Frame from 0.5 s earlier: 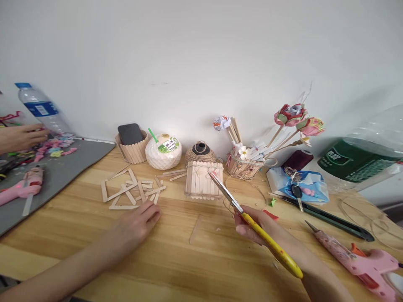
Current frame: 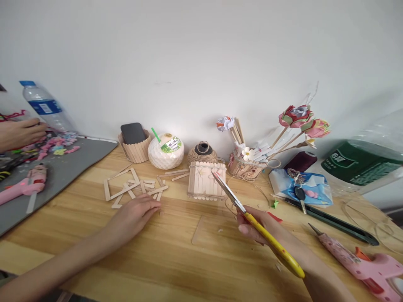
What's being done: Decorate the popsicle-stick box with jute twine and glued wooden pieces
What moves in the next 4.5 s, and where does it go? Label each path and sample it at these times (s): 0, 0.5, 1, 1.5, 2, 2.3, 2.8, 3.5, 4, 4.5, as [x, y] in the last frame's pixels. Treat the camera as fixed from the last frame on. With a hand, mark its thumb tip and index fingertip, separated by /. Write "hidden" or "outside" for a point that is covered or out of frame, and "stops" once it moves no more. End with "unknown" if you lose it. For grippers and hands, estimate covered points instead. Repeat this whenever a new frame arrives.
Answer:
scissors with yellow and red handles: [248, 216] [249, 217] [256, 215] [260, 212] [268, 214] [270, 213] [269, 213] [268, 214] [268, 214] [265, 210]
small piece of jute twine: [230, 207] [233, 208] [234, 205] [235, 204] [237, 214] [238, 214] [238, 213] [237, 213] [237, 214] [235, 200]
left hand: [157, 208]/[163, 211] [156, 209]/[161, 212] [183, 209]/[184, 212] [236, 204]/[235, 204] [237, 215]/[234, 214] [239, 220]/[238, 214] [238, 216]/[237, 215] [237, 213]/[236, 217] [237, 215]/[235, 218] [234, 201]/[234, 203]
right hand: [232, 231]/[246, 230] [234, 229]/[248, 230] [241, 222]/[248, 227] [237, 219]/[243, 221] [234, 218]/[243, 216] [238, 214]/[246, 215] [236, 215]/[244, 216] [236, 218]/[244, 217] [237, 216]/[245, 217] [240, 213]/[245, 219]

